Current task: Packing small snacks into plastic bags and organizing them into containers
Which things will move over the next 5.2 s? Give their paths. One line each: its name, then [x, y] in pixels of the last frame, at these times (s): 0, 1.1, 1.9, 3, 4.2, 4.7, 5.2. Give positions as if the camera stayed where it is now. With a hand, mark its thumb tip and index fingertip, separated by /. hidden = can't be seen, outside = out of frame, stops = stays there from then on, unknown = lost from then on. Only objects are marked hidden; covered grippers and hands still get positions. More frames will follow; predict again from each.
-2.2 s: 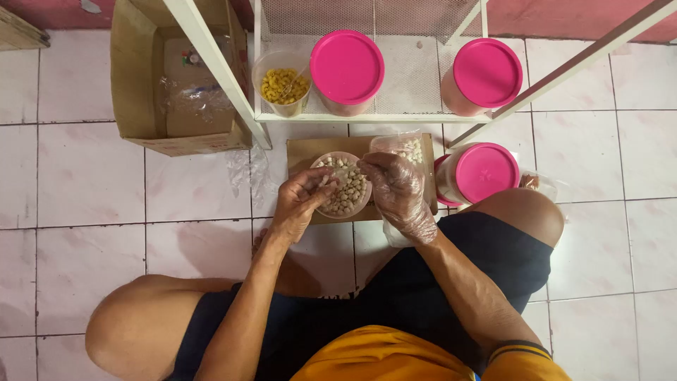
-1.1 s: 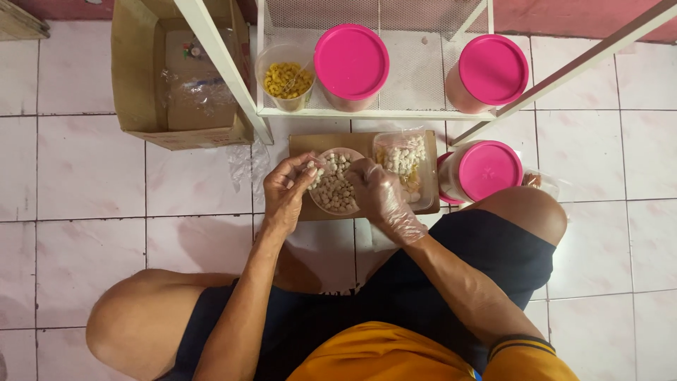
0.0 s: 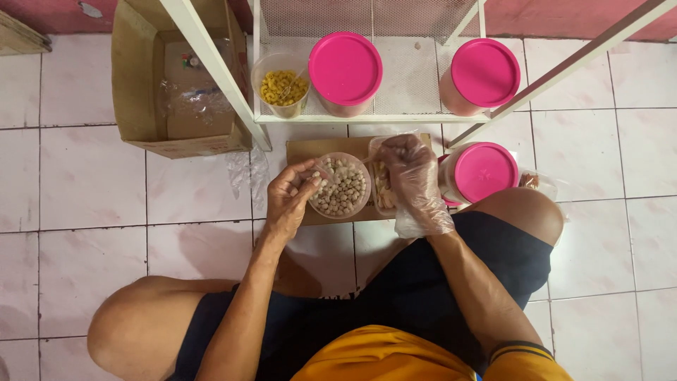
small clear bag of white round snacks: [319, 180] [327, 180] [322, 185] [332, 177] [336, 189] [322, 189] [317, 191]
clear plastic spoon: [360, 163] [349, 170] [347, 185] hidden hidden [347, 170] hidden
left hand: [323, 178]/[318, 157] [328, 184]/[328, 165] [321, 175]/[321, 162] [336, 186]/[325, 161] [342, 184]/[342, 177] [343, 194]/[327, 164] [345, 196]/[327, 165]
right hand: [381, 148]/[381, 145] [364, 164]/[365, 162] [352, 174]/[355, 174] [355, 179]/[355, 181] [347, 180]/[349, 174] [358, 166]/[360, 161] [357, 180]/[368, 164]

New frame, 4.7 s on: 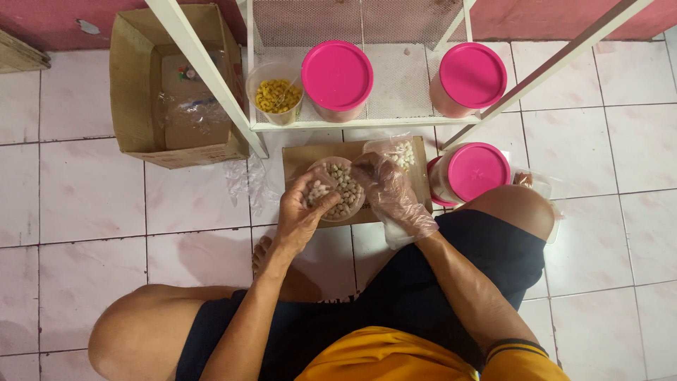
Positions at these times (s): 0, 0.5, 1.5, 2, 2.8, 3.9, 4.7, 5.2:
clear plastic spoon: [341, 173] hidden hidden hidden [342, 190] [347, 172] [339, 180] [298, 183]
right hand: [351, 168]/[353, 163] [351, 182]/[362, 166] [339, 207]/[343, 190] [333, 206]/[345, 200] [353, 183]/[350, 185] [366, 171]/[363, 168] [347, 176]/[350, 181] [339, 191]/[337, 182]

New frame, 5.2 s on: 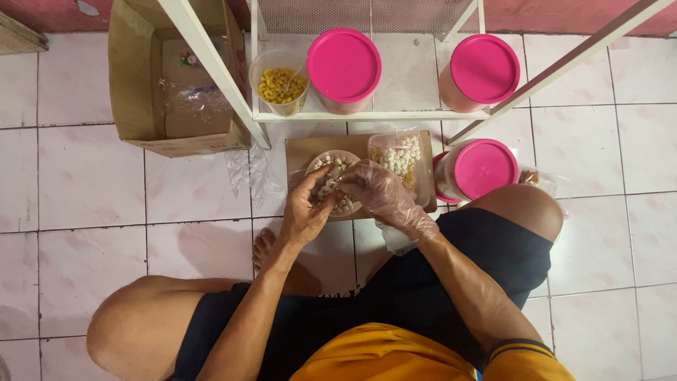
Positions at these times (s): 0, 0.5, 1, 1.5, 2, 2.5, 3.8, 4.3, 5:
small clear bag of white round snacks: [326, 188] [334, 181] [350, 184] [340, 193] [340, 197] [340, 199] stops
left hand: [341, 193]/[333, 164] [333, 187]/[333, 171] [348, 208]/[335, 166] [345, 195]/[344, 178] [335, 186]/[333, 184] [336, 191]/[324, 181] stops
right hand: [343, 185]/[341, 176] [344, 178]/[346, 175] [364, 165]/[358, 171] [346, 191]/[348, 184] [341, 180]/[350, 168] [342, 183]/[346, 173] [339, 186]/[346, 179] [344, 184]/[350, 177] [341, 189]/[349, 178]

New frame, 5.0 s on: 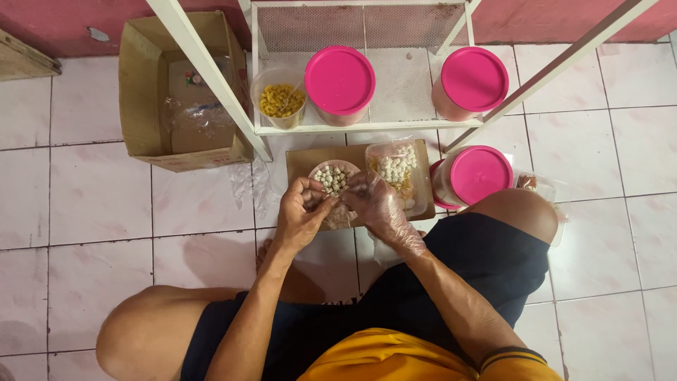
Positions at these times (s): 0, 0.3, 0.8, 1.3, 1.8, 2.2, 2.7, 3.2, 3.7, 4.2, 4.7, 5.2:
small clear bag of white round snacks: [337, 210] [334, 205] [337, 196] [337, 194] [339, 201] [337, 186] [360, 185] [450, 164] [425, 171] [396, 163] stops
left hand: [335, 200]/[321, 188] [332, 190]/[317, 182] [341, 202]/[324, 186] [342, 197]/[328, 187] [337, 194]/[336, 196] [338, 190]/[330, 181] [352, 183]/[352, 178] [392, 195]/[392, 171] [385, 187]/[382, 176] [385, 188]/[392, 179] [393, 174]/[396, 165] [386, 173]/[390, 168]
right hand: [340, 197]/[347, 186] [322, 204]/[334, 188] [329, 197]/[341, 177] [332, 199]/[343, 181] [336, 189]/[337, 193] [333, 194]/[340, 184] [348, 190]/[355, 179] [455, 158]/[464, 161] [436, 165]/[439, 157] [404, 175]/[415, 145] [436, 167]/[454, 149] [429, 165]/[441, 150]

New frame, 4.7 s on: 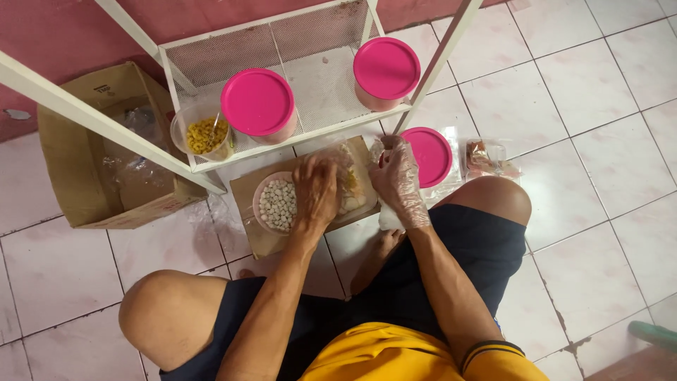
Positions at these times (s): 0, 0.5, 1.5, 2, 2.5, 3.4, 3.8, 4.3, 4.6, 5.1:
small clear plastic bag: hidden hidden hidden [497, 190] [494, 196] [491, 157] [346, 204] [308, 207] [297, 199] [298, 205]
left hand: [333, 178]/[332, 169] [325, 179]/[326, 174] [345, 184]/[334, 170] [342, 215]/[322, 164] [345, 213]/[323, 165] [337, 220]/[311, 179] [356, 223]/[342, 179] [319, 214]/[310, 189] [300, 210]/[298, 183] [289, 205]/[277, 199]
right hand: [369, 161]/[381, 139] [362, 160]/[370, 144] [481, 138]/[489, 128] [513, 198]/[505, 203] [503, 197]/[493, 206] [499, 153]/[500, 157] [344, 199]/[342, 190] [305, 203]/[308, 199] [294, 203]/[296, 196] [303, 201]/[308, 192]

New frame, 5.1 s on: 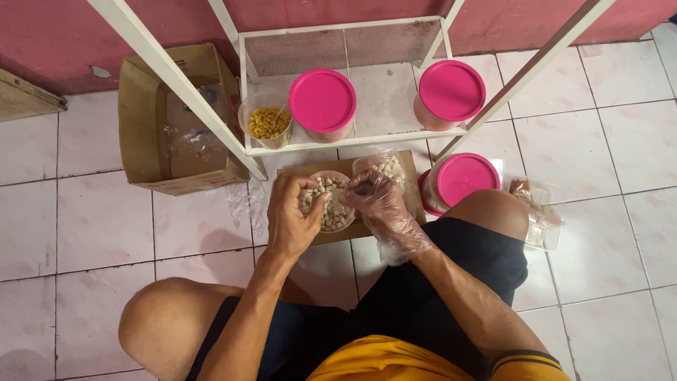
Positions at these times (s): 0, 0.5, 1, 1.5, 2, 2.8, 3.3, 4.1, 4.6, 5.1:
small clear plastic bag: [332, 198] [336, 190] [335, 191] [333, 188] [341, 184] [339, 184] [332, 183] [324, 189] [320, 189] [309, 190]
left hand: [326, 195]/[316, 187] [342, 200]/[333, 189] [343, 198]/[331, 184] [329, 193]/[327, 186] [332, 187]/[325, 181] [339, 176]/[337, 167] [348, 189]/[343, 167] [341, 195]/[337, 174] [336, 190]/[330, 171] [327, 189]/[319, 166]
right hand: [338, 194]/[344, 187] [335, 183]/[342, 181] [340, 184]/[342, 178] [335, 185]/[337, 178] [346, 181]/[353, 174] [348, 175]/[344, 168] [342, 176]/[343, 173] [346, 183]/[335, 180] [338, 182]/[339, 176] [353, 193]/[358, 189]

